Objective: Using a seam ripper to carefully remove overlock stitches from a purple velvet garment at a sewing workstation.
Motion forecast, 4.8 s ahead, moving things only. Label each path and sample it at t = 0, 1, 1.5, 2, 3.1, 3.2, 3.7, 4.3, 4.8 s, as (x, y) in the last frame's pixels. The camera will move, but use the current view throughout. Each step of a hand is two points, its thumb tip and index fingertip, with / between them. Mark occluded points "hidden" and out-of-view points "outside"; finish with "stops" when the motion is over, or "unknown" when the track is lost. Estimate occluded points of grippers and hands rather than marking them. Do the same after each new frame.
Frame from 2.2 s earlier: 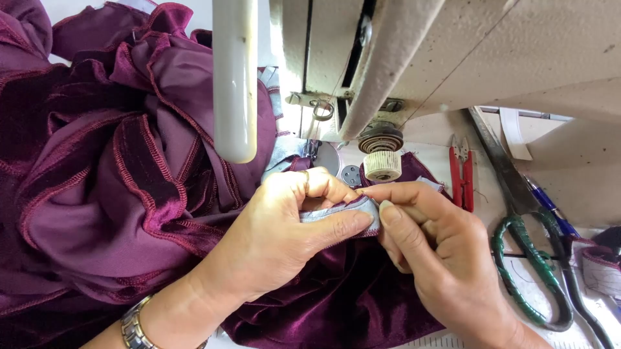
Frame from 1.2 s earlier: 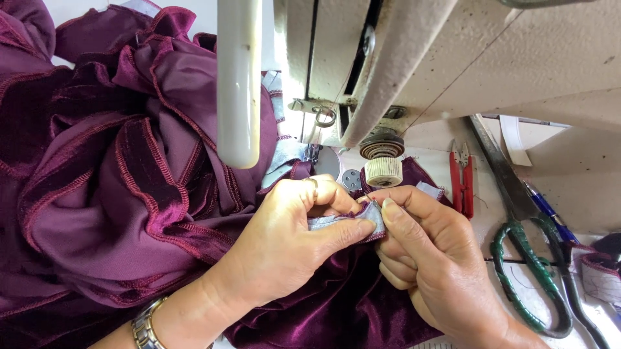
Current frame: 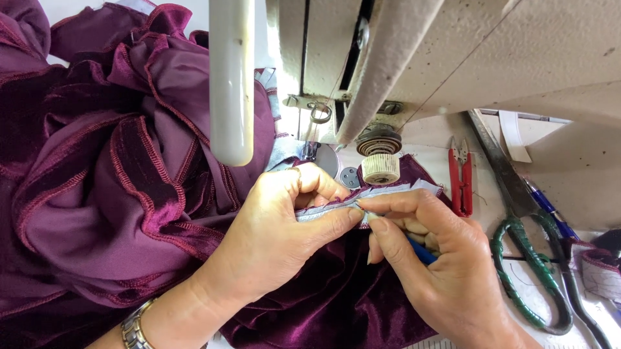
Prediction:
left hand: (361, 210)/(346, 209) (343, 197)/(335, 230) (342, 201)/(336, 225) (345, 198)/(338, 227) (341, 201)/(339, 228) (341, 206)/(335, 230) (337, 203)/(336, 231) (342, 196)/(325, 233) (353, 199)/(344, 234)

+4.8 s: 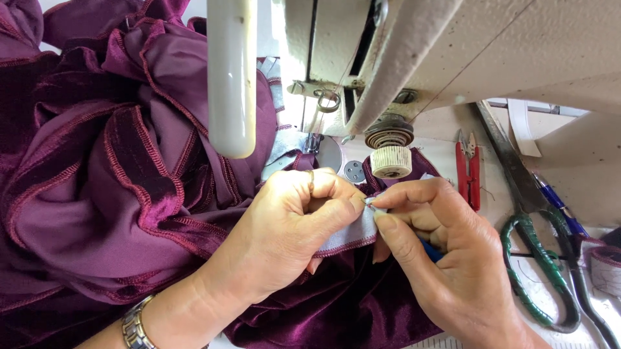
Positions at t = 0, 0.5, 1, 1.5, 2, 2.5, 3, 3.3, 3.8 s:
blue-handled seam ripper: (424, 246) hidden hidden hidden hidden hidden hidden (435, 251) (437, 253)
left hand: (361, 195)/(351, 231) (382, 215)/(369, 231) (385, 215)/(383, 225) (386, 216)/(367, 227) (377, 210)/(363, 219) (377, 219)/(377, 228) (370, 204)/(340, 216) (370, 209)/(357, 213) (370, 210)/(359, 208)
right hand: (382, 221)/(379, 208) (404, 207)/(377, 195) (408, 200)/(381, 190) (396, 209)/(369, 191) (394, 214)/(365, 187) (394, 205)/(362, 193) (411, 209)/(383, 201) (392, 218)/(378, 209) (395, 219)/(376, 212)

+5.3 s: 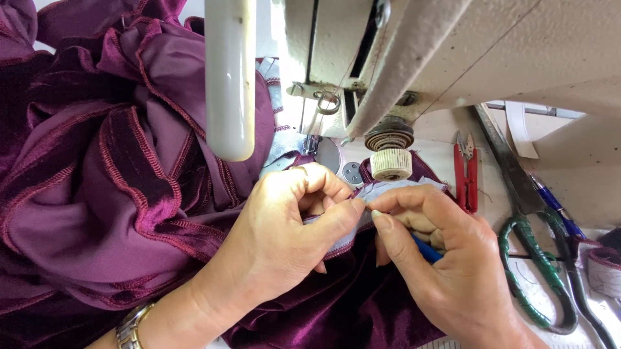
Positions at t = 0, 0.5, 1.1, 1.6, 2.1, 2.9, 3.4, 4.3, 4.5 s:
blue-handled seam ripper: (418, 243) (418, 244) (421, 246) (420, 246) (419, 246) hidden hidden (425, 224) (436, 223)
left hand: (360, 205)/(350, 214) (342, 206)/(338, 225) (346, 205)/(349, 222) (346, 205)/(347, 223) (358, 202)/(355, 232) (366, 221)/(361, 225) (357, 222)/(346, 232) (360, 219)/(352, 218) (361, 216)/(351, 220)
right hand: (378, 220)/(373, 213) (380, 225)/(371, 216) (382, 224)/(374, 216) (382, 224)/(373, 218) (377, 224)/(382, 225) (395, 212)/(371, 205) (519, 185)/(472, 182) (382, 216)/(387, 221) (392, 217)/(400, 226)

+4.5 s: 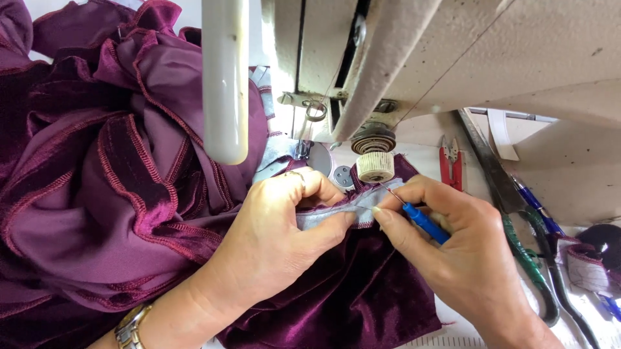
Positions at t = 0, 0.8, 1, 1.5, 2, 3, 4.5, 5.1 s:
purple velvet garment: (188, 202) (187, 201) (181, 197) (322, 235) (332, 234) (202, 194) (192, 205) (192, 207)
blue-handled seam ripper: (420, 219) (439, 208) (481, 224) (612, 273) outside (498, 243) (417, 246) (408, 243)
left hand: (350, 213)/(341, 217) (347, 212)/(343, 218) (337, 199)/(332, 199) (277, 220)/(285, 204) (281, 212)/(288, 198) (346, 217)/(357, 199) (351, 214)/(348, 214) (337, 202)/(341, 221)
right hand: (379, 214)/(387, 223) (401, 204)/(407, 214) (435, 219)/(451, 227) (562, 256)/(565, 260) outside (452, 227)/(428, 199) (375, 222)/(358, 206) (371, 223)/(358, 206)

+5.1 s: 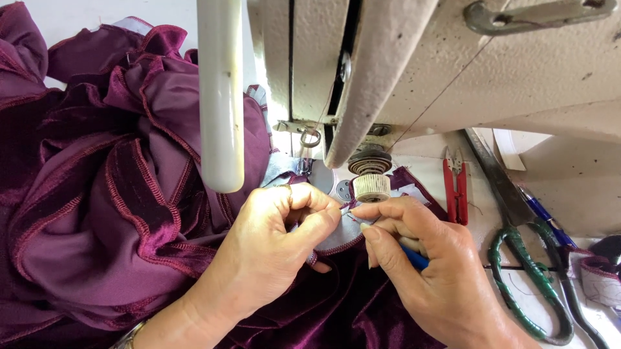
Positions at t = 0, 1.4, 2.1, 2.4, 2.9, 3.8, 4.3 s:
left hand: (336, 213)/(341, 232) (333, 216)/(336, 235) (335, 213)/(335, 235) (337, 213)/(337, 235) (348, 216)/(345, 244) (365, 229)/(332, 248) (363, 233)/(346, 249)
right hand: (371, 233)/(358, 216) (369, 237)/(360, 219) (370, 236)/(360, 219) (370, 236)/(360, 219) (364, 235)/(356, 211) (385, 218)/(356, 209) (385, 215)/(358, 210)

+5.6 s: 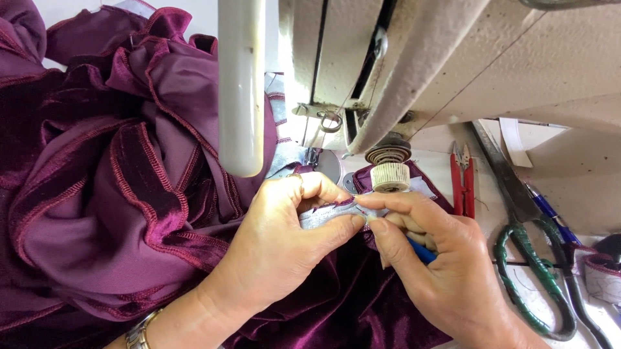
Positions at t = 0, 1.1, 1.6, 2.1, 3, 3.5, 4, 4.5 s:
blue-handled seam ripper: (416, 248) (422, 249) (426, 252) (429, 254) (427, 252) (430, 214) (433, 176) (419, 222)
left hand: (363, 217)/(356, 215) (367, 215)/(364, 215) (370, 218)/(364, 215) (366, 212)/(361, 212) (369, 215)/(364, 214) (375, 222)/(370, 223) (370, 219)/(359, 223) (369, 221)/(362, 226)
right hand: (377, 226)/(361, 202) (383, 218)/(368, 200) (388, 214)/(371, 201) (382, 221)/(366, 199) (385, 220)/(370, 202) (388, 213)/(374, 206) (447, 182)/(410, 185) (377, 214)/(387, 224)

